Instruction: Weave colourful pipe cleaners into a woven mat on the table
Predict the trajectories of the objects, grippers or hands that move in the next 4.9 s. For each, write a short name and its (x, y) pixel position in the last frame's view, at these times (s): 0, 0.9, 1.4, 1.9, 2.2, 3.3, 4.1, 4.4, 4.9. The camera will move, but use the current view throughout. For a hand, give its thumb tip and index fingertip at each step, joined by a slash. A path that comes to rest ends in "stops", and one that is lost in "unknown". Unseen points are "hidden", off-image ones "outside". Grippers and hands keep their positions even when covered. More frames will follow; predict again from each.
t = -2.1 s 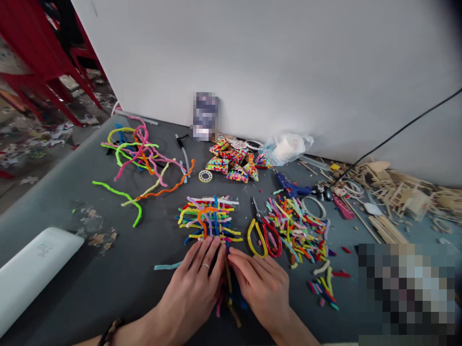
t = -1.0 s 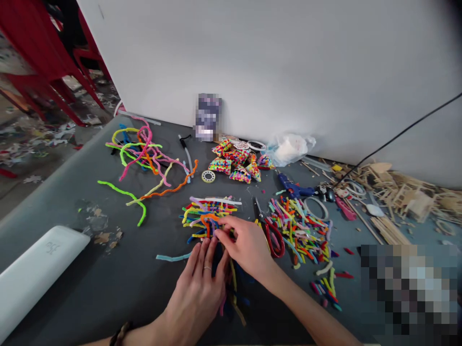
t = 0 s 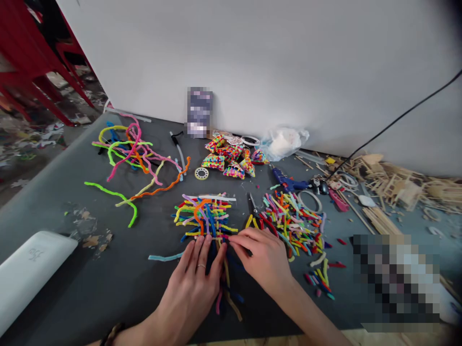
left hand: (218, 275)/(225, 245) (218, 276)/(224, 245) (219, 274)/(225, 244) (218, 273)/(224, 244) (219, 275)/(224, 244) (217, 275)/(219, 250) (219, 284)/(218, 258) (197, 275)/(222, 259) (179, 281)/(209, 249)
right hand: (236, 239)/(230, 240) (237, 244)/(226, 239) (232, 239)/(226, 238) (235, 235)/(232, 240) (234, 239)/(229, 237) (222, 236)/(221, 236) (221, 246)/(216, 252) (218, 241)/(215, 241) (218, 242)/(203, 211)

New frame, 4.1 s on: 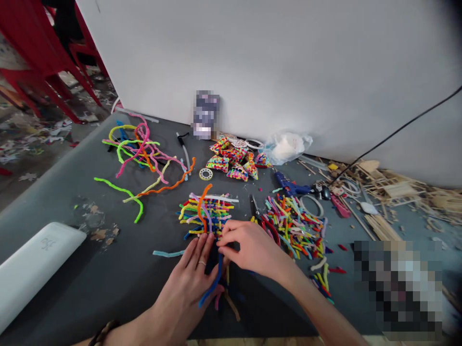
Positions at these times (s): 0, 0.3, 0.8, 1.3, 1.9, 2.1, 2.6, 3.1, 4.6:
left hand: (220, 282)/(220, 257) (200, 272)/(224, 258) (182, 277)/(212, 247) (181, 279)/(207, 243) (187, 265)/(203, 245) (187, 269)/(204, 248) (190, 271)/(205, 247) (187, 262)/(205, 246) (193, 271)/(212, 245)
right hand: (224, 245)/(218, 250) (221, 240)/(218, 240) (221, 241)/(207, 210) (221, 240)/(216, 229) (214, 250)/(211, 253) (215, 239)/(213, 241) (213, 236)/(204, 229) (211, 239)/(201, 243) (231, 279)/(215, 264)

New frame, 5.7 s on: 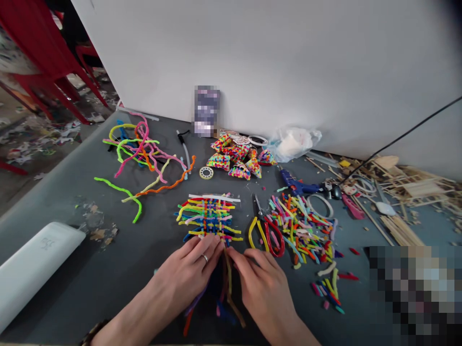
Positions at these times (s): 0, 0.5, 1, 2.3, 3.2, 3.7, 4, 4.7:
left hand: (206, 261)/(224, 246) (200, 268)/(223, 245) (207, 265)/(224, 245) (204, 263)/(223, 246) (208, 267)/(225, 244) (205, 269)/(224, 245) (196, 267)/(222, 246) (194, 264)/(220, 247)
right hand: (243, 265)/(226, 251) (234, 265)/(230, 264) (232, 286)/(224, 267) (235, 253)/(228, 250) (225, 222)/(222, 224) (223, 231)/(223, 228) (225, 231)/(224, 233) (235, 255)/(222, 250)

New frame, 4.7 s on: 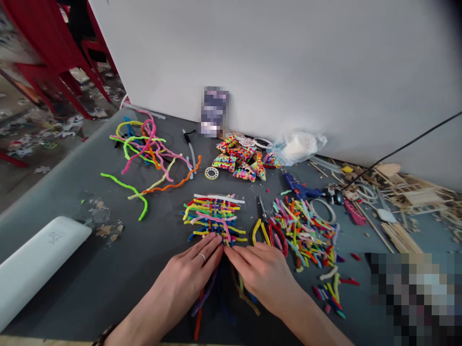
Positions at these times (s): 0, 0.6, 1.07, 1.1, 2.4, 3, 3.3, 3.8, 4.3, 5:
left hand: (199, 263)/(225, 248) (205, 263)/(225, 245) (204, 260)/(227, 245) (204, 261)/(227, 245) (201, 264)/(226, 247) (198, 263)/(222, 248) (201, 264)/(220, 248) (202, 268)/(219, 249) (202, 266)/(218, 248) (209, 268)/(223, 244)
right hand: (240, 256)/(228, 251) (233, 254)/(224, 249) (231, 237)/(229, 237) (230, 236)/(229, 236) (244, 254)/(226, 239) (242, 243)/(224, 242) (227, 240)/(225, 244) (227, 280)/(220, 264) (224, 241)/(221, 241) (221, 228)/(220, 229)

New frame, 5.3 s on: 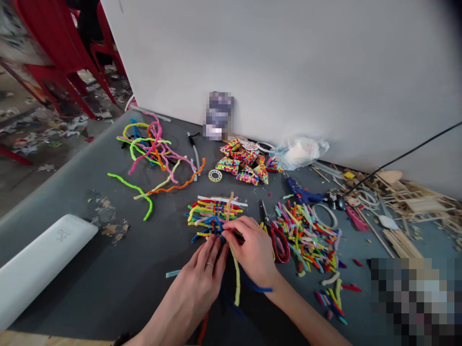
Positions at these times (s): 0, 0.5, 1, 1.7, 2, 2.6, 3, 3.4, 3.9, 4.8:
left hand: (210, 271)/(225, 246) (195, 278)/(220, 252) (190, 266)/(212, 248) (192, 273)/(216, 249) (198, 266)/(216, 247) (194, 264)/(214, 243) (198, 266)/(217, 250) (193, 269)/(219, 246) (199, 262)/(220, 244) (211, 274)/(223, 248)
right hand: (226, 230)/(224, 230) (226, 234)/(223, 237) (221, 254)/(216, 257) (222, 286)/(219, 272) (220, 288)/(217, 275) (225, 262)/(223, 261) (227, 236)/(221, 234) (227, 234)/(219, 232) (228, 235)/(222, 233) (220, 234)/(221, 230)

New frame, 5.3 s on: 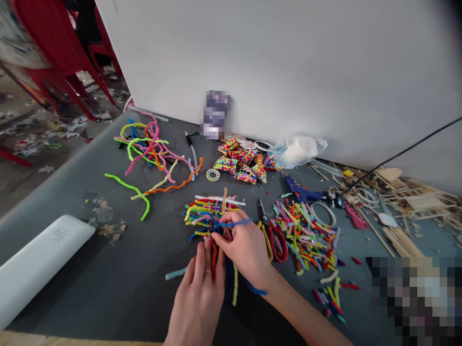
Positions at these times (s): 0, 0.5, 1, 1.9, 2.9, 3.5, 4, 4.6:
left hand: (209, 281)/(221, 250) (188, 278)/(206, 253) (202, 254)/(202, 248) (185, 255)/(207, 238) (180, 249)/(206, 240) (184, 263)/(207, 240) (198, 274)/(223, 251) (202, 278)/(225, 255)
right hand: (217, 232)/(223, 225) (215, 240)/(208, 241) (216, 244)/(213, 247) (210, 260)/(208, 254) (216, 232)/(212, 234) (222, 243)/(220, 243) (235, 277)/(220, 261) (236, 277)/(226, 259)

